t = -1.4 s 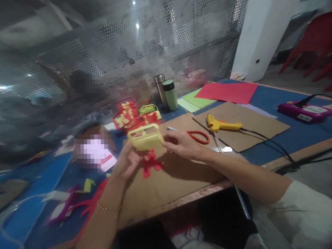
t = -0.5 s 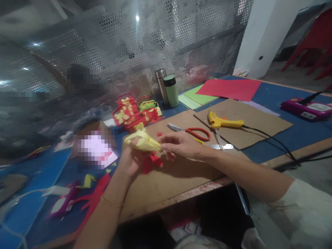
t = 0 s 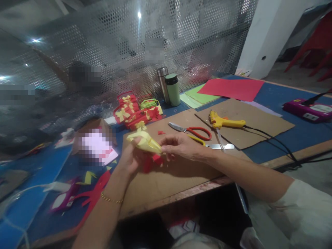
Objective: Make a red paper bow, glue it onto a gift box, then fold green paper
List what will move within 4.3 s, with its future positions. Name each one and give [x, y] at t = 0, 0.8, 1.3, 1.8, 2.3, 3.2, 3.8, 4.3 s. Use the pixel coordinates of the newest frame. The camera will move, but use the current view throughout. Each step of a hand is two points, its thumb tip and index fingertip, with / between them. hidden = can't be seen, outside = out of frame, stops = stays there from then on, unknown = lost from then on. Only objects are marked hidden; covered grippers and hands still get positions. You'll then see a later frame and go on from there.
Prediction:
right hand: [157, 152]/[158, 151] [160, 145]/[160, 146] [163, 143]/[164, 145] [163, 143]/[166, 146] [163, 143]/[165, 144] [159, 140]/[167, 150] [159, 153]/[166, 155] [155, 152]/[168, 158]

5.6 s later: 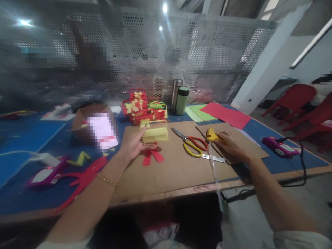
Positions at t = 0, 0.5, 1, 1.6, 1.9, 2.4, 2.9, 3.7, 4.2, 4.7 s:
yellow paper gift box: [155, 133] [155, 135] [158, 136] [159, 137] [159, 137] [159, 137] [159, 136] [159, 136] [157, 132] [149, 127]
yellow hot glue gun: [213, 136] [202, 130] [172, 147] [173, 146] [175, 146] [177, 146] [176, 145] [174, 145] [210, 134] [218, 136]
left hand: [148, 128]/[153, 131] [147, 127]/[150, 133] [152, 130]/[154, 138] [153, 131]/[155, 137] [153, 131]/[155, 137] [153, 130]/[154, 137] [151, 131]/[154, 137] [153, 130]/[154, 137] [147, 126]/[151, 132] [140, 122]/[143, 126]
right hand: [215, 140]/[214, 139] [205, 136]/[196, 139] [180, 154]/[174, 158] [181, 154]/[174, 157] [182, 153]/[173, 156] [184, 153]/[176, 155] [182, 152]/[178, 157] [180, 152]/[172, 154] [214, 143]/[208, 140] [224, 138]/[223, 135]

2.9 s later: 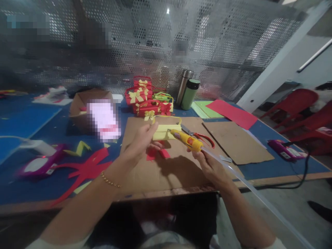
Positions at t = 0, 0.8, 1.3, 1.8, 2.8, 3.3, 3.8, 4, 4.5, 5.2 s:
yellow paper gift box: [165, 130] [166, 130] [163, 126] [156, 119] [153, 121] [164, 131] stops
red paper bow: [158, 152] [158, 152] [158, 152] [158, 152] [162, 142] [172, 137] stops
yellow hot glue gun: [190, 142] [187, 142] [223, 132] [225, 135] [231, 136] stops
left hand: [158, 124]/[160, 131] [160, 123]/[160, 131] [154, 119]/[157, 125] [147, 112]/[149, 117] [145, 114]/[147, 120] [160, 124]/[159, 133] [161, 123]/[161, 132] stops
right hand: [194, 149]/[187, 154] [192, 149]/[181, 150] [226, 142]/[218, 138] [230, 137]/[229, 134] [171, 132]/[168, 134] [177, 129]/[171, 130] [178, 129]/[172, 130] [179, 129]/[172, 130] [179, 129]/[173, 130] [178, 129]/[173, 127]

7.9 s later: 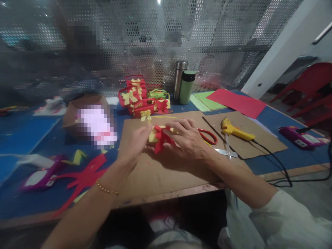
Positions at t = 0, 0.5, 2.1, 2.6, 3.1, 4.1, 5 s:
yellow paper gift box: [160, 132] [160, 132] [163, 128] [157, 123] [147, 114] [122, 108] [142, 119]
red paper bow: [162, 137] [163, 137] [163, 133] [158, 129] [150, 121] [124, 114] [142, 125]
red and yellow handled scissors: [207, 136] [207, 136] [207, 136] [207, 136] [193, 135] hidden [185, 144]
right hand: [163, 144]/[160, 134] [170, 136]/[164, 131] [170, 131]/[168, 121] [183, 115]/[177, 112] [200, 137]/[200, 135] unknown

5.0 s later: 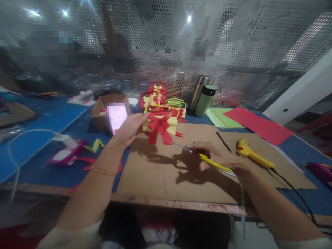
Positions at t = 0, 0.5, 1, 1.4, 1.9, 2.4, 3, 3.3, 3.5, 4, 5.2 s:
yellow paper gift box: [161, 122] [161, 123] [162, 125] [163, 126] [162, 126] [162, 124] [169, 131] [170, 132] [171, 133] [170, 132] [166, 126]
red paper bow: [160, 127] [160, 129] [160, 131] [161, 132] [161, 132] [161, 129] [168, 135] [170, 137] [171, 137] [170, 137] [166, 130]
red and yellow handled scissors: [198, 154] [198, 155] [198, 155] [197, 155] [195, 156] [195, 155] [188, 155] [187, 156] [187, 156] [186, 156] [207, 141]
left hand: [152, 113]/[151, 121] [154, 114]/[151, 123] [155, 117]/[150, 125] [155, 118]/[150, 127] [155, 118]/[150, 127] [154, 115]/[149, 126] [162, 122]/[154, 132] [164, 125]/[155, 134] [164, 125]/[156, 134] [164, 125]/[155, 134] [159, 120]/[157, 126]
right hand: [196, 171]/[183, 151] [196, 171]/[186, 155] [196, 172]/[185, 155] [195, 172]/[186, 158] [194, 171]/[188, 159] [193, 168]/[184, 151] [184, 168]/[178, 155] [183, 170]/[181, 160] [183, 170]/[182, 161] [184, 170]/[183, 162] [202, 140]/[200, 135]

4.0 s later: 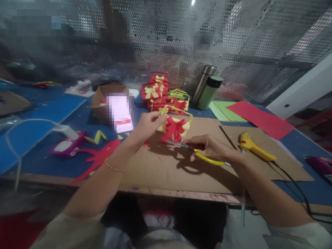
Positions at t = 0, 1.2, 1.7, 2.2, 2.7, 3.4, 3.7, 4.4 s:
yellow paper gift box: [174, 124] [169, 117] [175, 122] [180, 127] [185, 129] [191, 132] stops
red paper bow: [174, 129] [169, 122] [175, 127] [180, 131] [185, 134] [192, 138] stops
red and yellow handled scissors: [191, 148] [212, 133] [214, 135] [239, 135] stops
left hand: [168, 116]/[158, 126] [163, 111]/[159, 118] [169, 117]/[165, 123] [172, 121]/[168, 127] [177, 122]/[173, 131] [182, 130]/[181, 136] [183, 130]/[183, 133] [181, 129]/[180, 136]
right hand: [187, 162]/[185, 154] [205, 133]/[203, 128] [208, 134]/[207, 133] [198, 130]/[197, 135] [194, 135]/[191, 120] [191, 134]/[200, 112] [191, 134]/[199, 113] [210, 125]/[211, 113]

